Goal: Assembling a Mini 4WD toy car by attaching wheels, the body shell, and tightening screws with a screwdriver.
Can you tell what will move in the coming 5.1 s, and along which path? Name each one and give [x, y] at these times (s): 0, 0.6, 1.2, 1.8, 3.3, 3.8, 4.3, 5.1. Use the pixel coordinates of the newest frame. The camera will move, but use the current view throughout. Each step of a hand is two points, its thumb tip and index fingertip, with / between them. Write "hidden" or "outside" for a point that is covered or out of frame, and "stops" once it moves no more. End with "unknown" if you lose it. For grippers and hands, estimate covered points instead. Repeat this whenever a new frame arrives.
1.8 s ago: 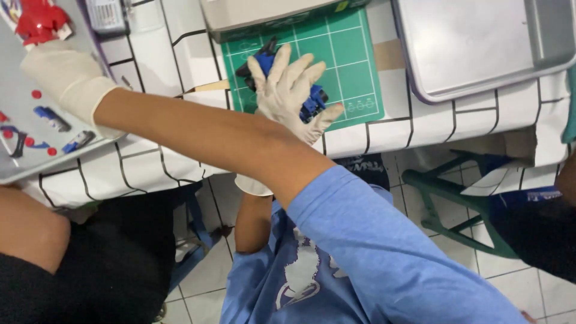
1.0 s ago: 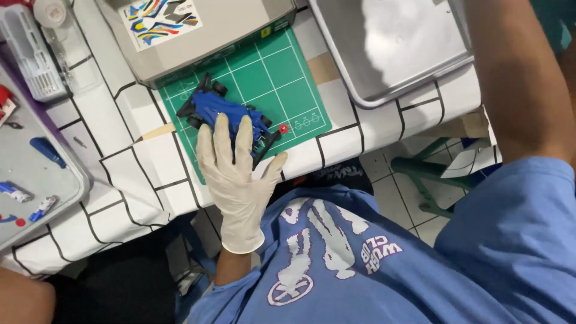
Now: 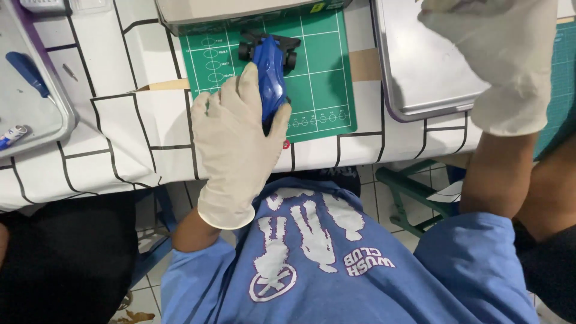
blue Mini 4WD toy car: [268, 86] [260, 98] [258, 93] [259, 94] [278, 62] [274, 63] [259, 69] [252, 68]
small red guide roller: hidden [329, 103] [310, 105] stops
left hand: [294, 107]/[245, 67] [263, 122]/[281, 74] [260, 119]/[285, 78] [262, 119]/[285, 81] [280, 106]/[297, 66] [297, 108]/[301, 69] [315, 129]/[287, 63] [312, 127]/[292, 61]

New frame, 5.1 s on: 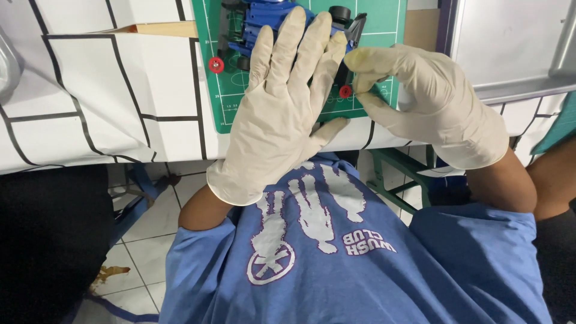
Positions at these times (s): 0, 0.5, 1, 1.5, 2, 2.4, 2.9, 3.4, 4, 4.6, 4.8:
right hand: [361, 82]/[359, 60] [356, 81]/[346, 56] [356, 77]/[341, 60] [354, 82]/[340, 64] [351, 83]/[342, 73] [350, 82]/[338, 72] [350, 84]/[336, 71] [353, 92]/[341, 70] [351, 86]/[338, 72] [358, 88]/[342, 76] [360, 90]/[339, 77]

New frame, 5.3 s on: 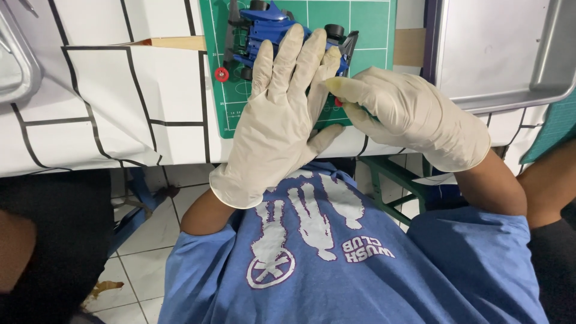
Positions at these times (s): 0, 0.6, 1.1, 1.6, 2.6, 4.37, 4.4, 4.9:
left hand: [357, 126]/[341, 49] [341, 123]/[333, 44] [331, 125]/[332, 44] [330, 138]/[326, 53] [321, 120]/[330, 50] unknown
right hand: [349, 96]/[336, 82] [353, 97]/[327, 90] [352, 95]/[329, 82] [354, 92]/[346, 70] [353, 99]/[354, 109] [373, 102]/[383, 88] [377, 101]/[387, 88] [408, 142]/[388, 100]

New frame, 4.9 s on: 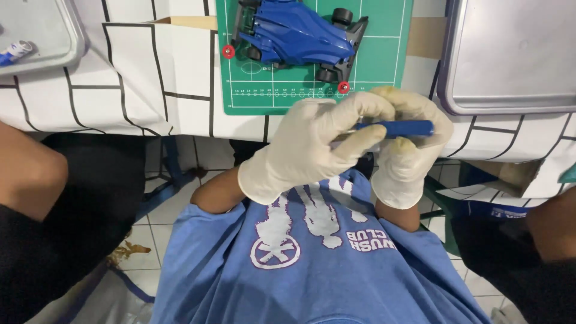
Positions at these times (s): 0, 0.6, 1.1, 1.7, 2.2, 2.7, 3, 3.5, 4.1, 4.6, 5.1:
blue Mini 4WD toy car: [297, 38] [284, 33] [280, 24] [287, 20] [289, 21] [288, 20] [286, 20] [286, 21] [286, 20] [287, 23] [283, 20]
blue-handled screwdriver: [392, 129] [386, 69] [390, 71] [388, 73] [388, 97] [383, 97] [381, 92] [367, 99] [373, 110] [389, 127] [379, 123]
left hand: [370, 130]/[383, 120] [352, 103]/[347, 24] [327, 66]/[347, 22] [325, 66]/[351, 21] [325, 67]/[351, 21] [336, 69]/[352, 21] [348, 83]/[352, 22] [346, 84]/[353, 24] [344, 84]/[352, 23] [349, 88]/[353, 22] [341, 83]/[350, 23]
right hand: [396, 142]/[384, 99] [408, 62]/[394, 61] [401, 67]/[404, 62] [397, 70]/[400, 67] [382, 93]/[387, 85] [381, 102]/[408, 86] [375, 83]/[409, 82] [385, 108]/[398, 107] [391, 131]/[401, 120] [427, 158]/[418, 131] [375, 106]/[391, 130]

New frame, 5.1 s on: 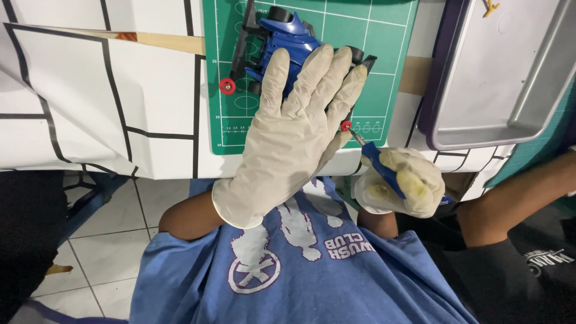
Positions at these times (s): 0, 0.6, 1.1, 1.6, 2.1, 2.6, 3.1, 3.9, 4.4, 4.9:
blue Mini 4WD toy car: [301, 65] [304, 66] [306, 66] [307, 65] [304, 70] [318, 75] [316, 84] [339, 112] [318, 89] [309, 82]
blue-handled screwdriver: [379, 164] [387, 157] [385, 157] [384, 159] [368, 150] [459, 178] [442, 93] [378, 72] [384, 72] [384, 72]
small red guide roller: [346, 126] [346, 126] [346, 126] [346, 126] [346, 126] [346, 126] [306, 143] [296, 175] [289, 160] [283, 147]
left hand: [355, 132]/[366, 70] [363, 140]/[369, 71] [364, 144]/[371, 72] [375, 167]/[372, 72] [372, 173]/[370, 77] [372, 171]/[381, 82] [340, 189]/[357, 98] [351, 208]/[368, 144] [337, 162]/[342, 74] [323, 161]/[340, 88]
right hand: [374, 145]/[392, 173] [372, 148]/[404, 154] [404, 169]/[399, 151] [399, 183]/[405, 166] [378, 161]/[377, 153] [502, 179]/[487, 192] [458, 125]/[473, 138] [410, 116]/[433, 105] unknown

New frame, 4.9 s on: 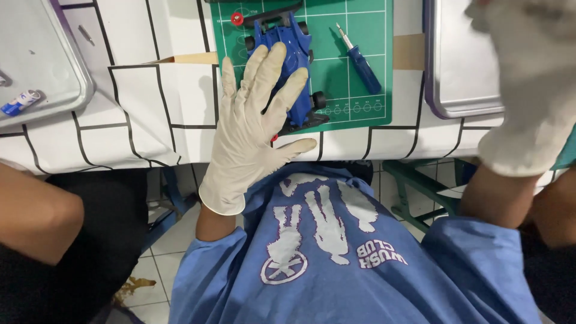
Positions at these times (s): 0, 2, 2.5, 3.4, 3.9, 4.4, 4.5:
blue Mini 4WD toy car: [288, 72] [293, 60] [296, 58] stops
left hand: [318, 141]/[307, 70] [317, 118]/[314, 58] [319, 119]/[315, 57] [313, 122]/[317, 61] stops

